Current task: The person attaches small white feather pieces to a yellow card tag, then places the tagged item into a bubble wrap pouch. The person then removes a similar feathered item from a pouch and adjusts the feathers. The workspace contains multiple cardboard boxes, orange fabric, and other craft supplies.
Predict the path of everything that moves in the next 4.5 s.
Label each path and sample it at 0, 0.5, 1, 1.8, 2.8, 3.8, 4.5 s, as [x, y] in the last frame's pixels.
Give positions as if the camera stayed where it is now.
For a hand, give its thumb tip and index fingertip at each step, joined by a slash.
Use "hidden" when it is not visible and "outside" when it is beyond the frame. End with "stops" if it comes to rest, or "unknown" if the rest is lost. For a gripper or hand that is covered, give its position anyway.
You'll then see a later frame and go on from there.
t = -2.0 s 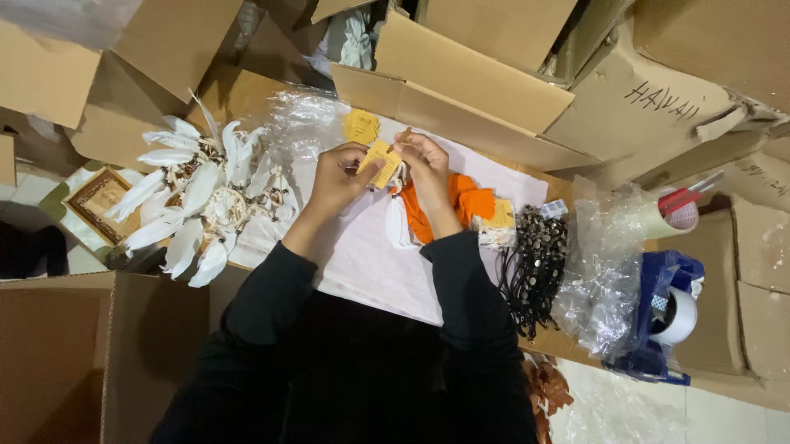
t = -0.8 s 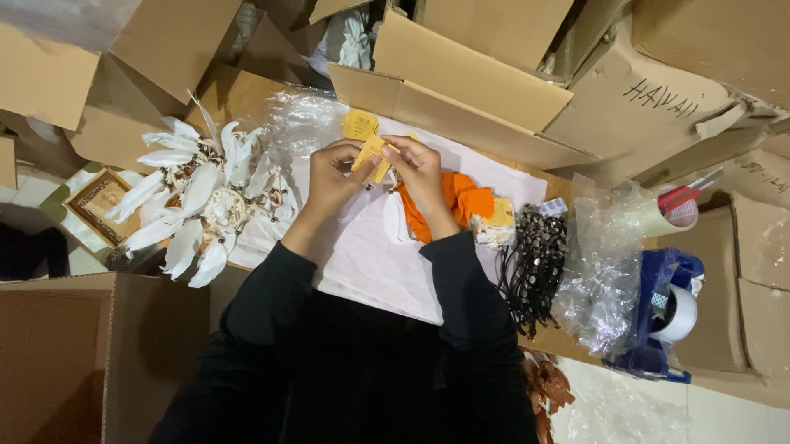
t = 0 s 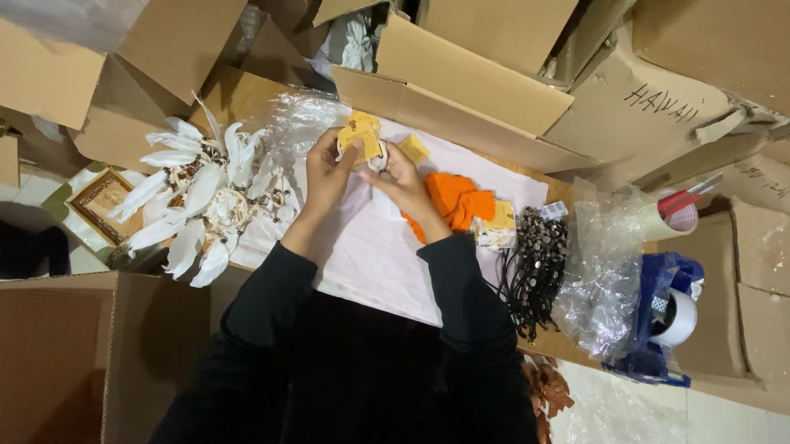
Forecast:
yellow card tag: [362, 142] [357, 145] [354, 146] [382, 192] [389, 185] [383, 175] [366, 154]
small white feather dreamcatcher: [378, 170] [377, 175] [380, 178] [395, 206] [395, 189] [398, 160] [387, 133]
left hand: [359, 140]/[357, 131] [353, 135]/[351, 129] [352, 137]/[353, 131] [384, 185]/[395, 183] [390, 189]/[388, 172] [389, 176]/[382, 165] [371, 149]/[370, 138]
right hand: [359, 178]/[367, 141] [372, 172]/[368, 168] [374, 162]/[370, 170] [385, 227]/[374, 198] [380, 186]/[394, 184] [380, 167]/[385, 145] [392, 156]/[405, 128]

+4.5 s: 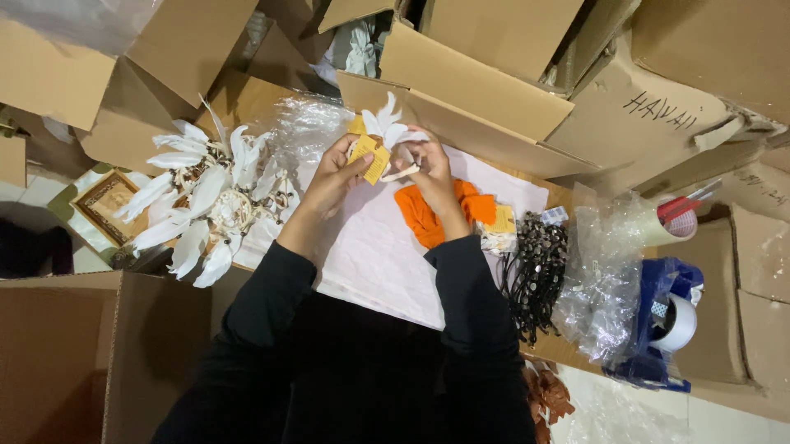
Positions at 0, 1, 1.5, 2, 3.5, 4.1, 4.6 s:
yellow card tag: [369, 158] [373, 159] [373, 155] [384, 165] [391, 182] [378, 171] [354, 149]
small white feather dreamcatcher: [390, 138] [387, 139] [378, 129] [384, 139] [405, 167] [393, 181] [374, 144]
left hand: [374, 153]/[374, 143] [373, 151]/[375, 144] [371, 150]/[370, 141] [377, 170]/[382, 152] [393, 178]/[395, 159] [377, 159]/[374, 153] [343, 136]/[338, 136]
right hand: [394, 161]/[408, 134] [393, 166]/[405, 155] [401, 155]/[396, 143] [377, 169]/[390, 130] [404, 152]/[405, 138] [392, 157]/[392, 147] [378, 162]/[383, 160]

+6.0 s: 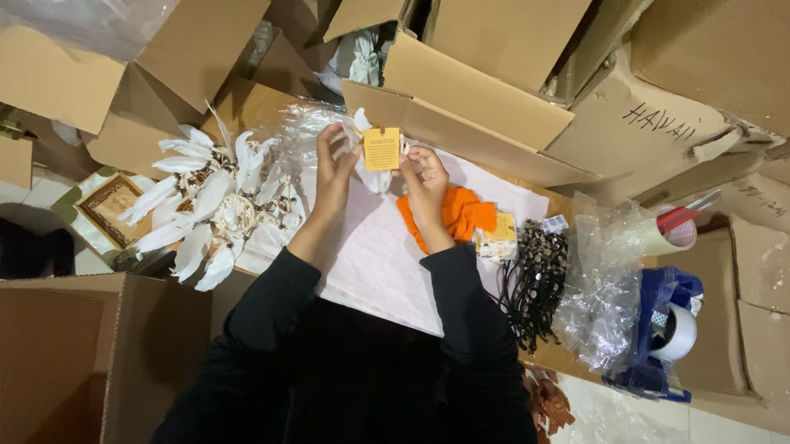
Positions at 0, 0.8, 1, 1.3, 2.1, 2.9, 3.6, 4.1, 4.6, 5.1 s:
yellow card tag: [381, 148] [399, 142] [391, 146] [386, 147] [374, 158] [383, 159] [392, 153] [386, 165] [387, 190] [380, 195]
small white feather dreamcatcher: [378, 175] [392, 177] [390, 180] [388, 181] [375, 187] [377, 192] [381, 185] [387, 189] [394, 173] [396, 174]
left hand: [357, 146]/[339, 123] [377, 159]/[371, 146] [386, 168]/[384, 152] [373, 163]/[374, 145] [364, 147]/[365, 150] [363, 148]/[383, 142] [384, 162]/[381, 152] [377, 165]/[381, 159] [379, 183]/[382, 177] [371, 185]/[377, 181]
right hand: [402, 157]/[408, 151] [414, 154]/[423, 146] [409, 155]/[416, 142] [401, 162]/[410, 140] [382, 167]/[381, 164] [388, 163]/[386, 158] [367, 189]/[375, 163] [367, 206]/[368, 173] [390, 176]/[388, 170] [384, 214]/[384, 193]

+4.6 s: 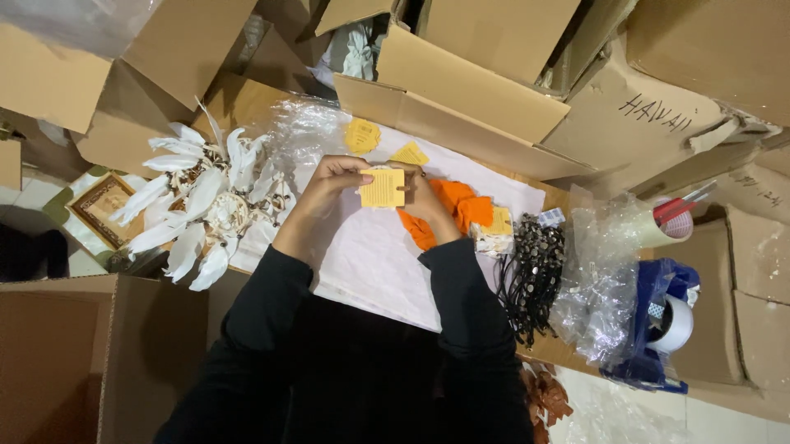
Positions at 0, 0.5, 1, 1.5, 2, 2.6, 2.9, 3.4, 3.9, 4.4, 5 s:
yellow card tag: [381, 187] [375, 193] [380, 185] [379, 159] [370, 156] [361, 159] [363, 159] [367, 164] [379, 175] [361, 151] [374, 153]
small white feather dreamcatcher: [389, 170] [390, 171] [392, 171] [388, 181] [381, 177] [373, 173] [375, 174] [397, 176] [400, 169] [389, 144] [397, 141]
left hand: [373, 181]/[376, 175] [365, 183]/[372, 178] [371, 177]/[373, 178] [373, 161]/[372, 150] [363, 153]/[364, 143] [351, 152]/[359, 146] [351, 152]/[358, 149] [357, 153]/[361, 151] [379, 163]/[375, 164] [355, 139]/[354, 140] [379, 158]/[376, 144]
right hand: [384, 173]/[382, 167] [379, 211]/[378, 191] [393, 181]/[384, 170] [397, 168]/[392, 160] [391, 174]/[384, 152] [405, 167]/[396, 157] [397, 169]/[394, 166] [388, 180]/[393, 165] [390, 177]/[395, 147] [394, 151]/[406, 134] [389, 155]/[404, 138]

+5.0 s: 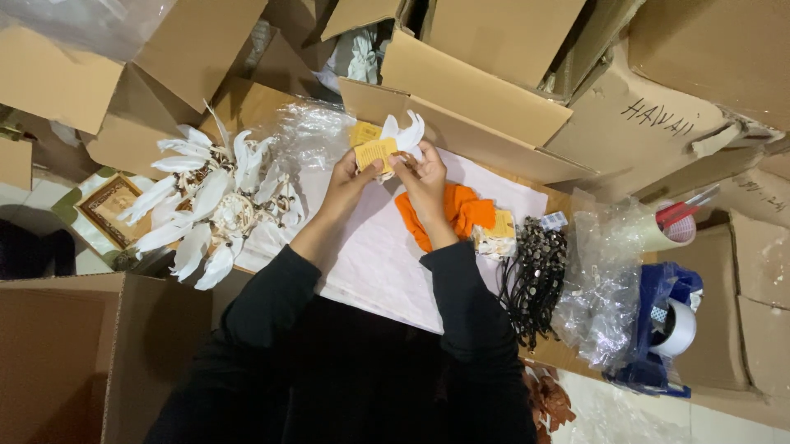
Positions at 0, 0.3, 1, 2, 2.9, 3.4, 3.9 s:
yellow card tag: [377, 155] [378, 156] [384, 164] [365, 149] [394, 139] [412, 134] [401, 134]
small white feather dreamcatcher: [399, 143] [399, 139] [396, 150] [377, 136] [362, 158] [372, 160] [392, 172]
left hand: [381, 160]/[378, 146] [380, 160]/[382, 152] [386, 163]/[387, 149] [370, 151]/[367, 139] [371, 146]/[358, 138] [366, 155]/[352, 142] [379, 163]/[377, 136]
right hand: [391, 157]/[406, 141] [393, 154]/[432, 130] [392, 159]/[400, 139] [375, 165]/[375, 170] [405, 144]/[400, 152] [424, 146]/[420, 149] [411, 139]/[406, 156]

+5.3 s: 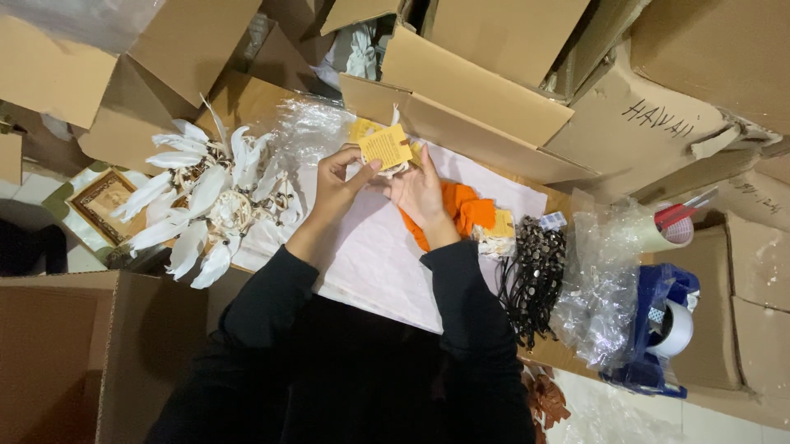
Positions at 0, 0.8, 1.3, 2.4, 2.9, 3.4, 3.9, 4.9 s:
yellow card tag: [385, 147] [388, 150] [375, 139] [387, 150] [387, 155] [374, 157] [361, 145] [361, 145]
small white feather dreamcatcher: [393, 170] [403, 139] [382, 166] [393, 181] [397, 185] [391, 180] [376, 171] [385, 189]
left hand: [384, 164]/[381, 162] [388, 165]/[381, 168] [382, 155]/[380, 159] [386, 163]/[377, 146] [389, 164]/[391, 157] [384, 160]/[382, 163] [373, 149]/[369, 152] [368, 146]/[368, 148]
right hand: [430, 142]/[380, 144] [424, 151]/[405, 143] [418, 143]/[422, 131] [393, 156]/[395, 145] [395, 159]/[407, 138] [397, 154]/[409, 138] [361, 185]/[366, 159] [375, 187]/[369, 169]

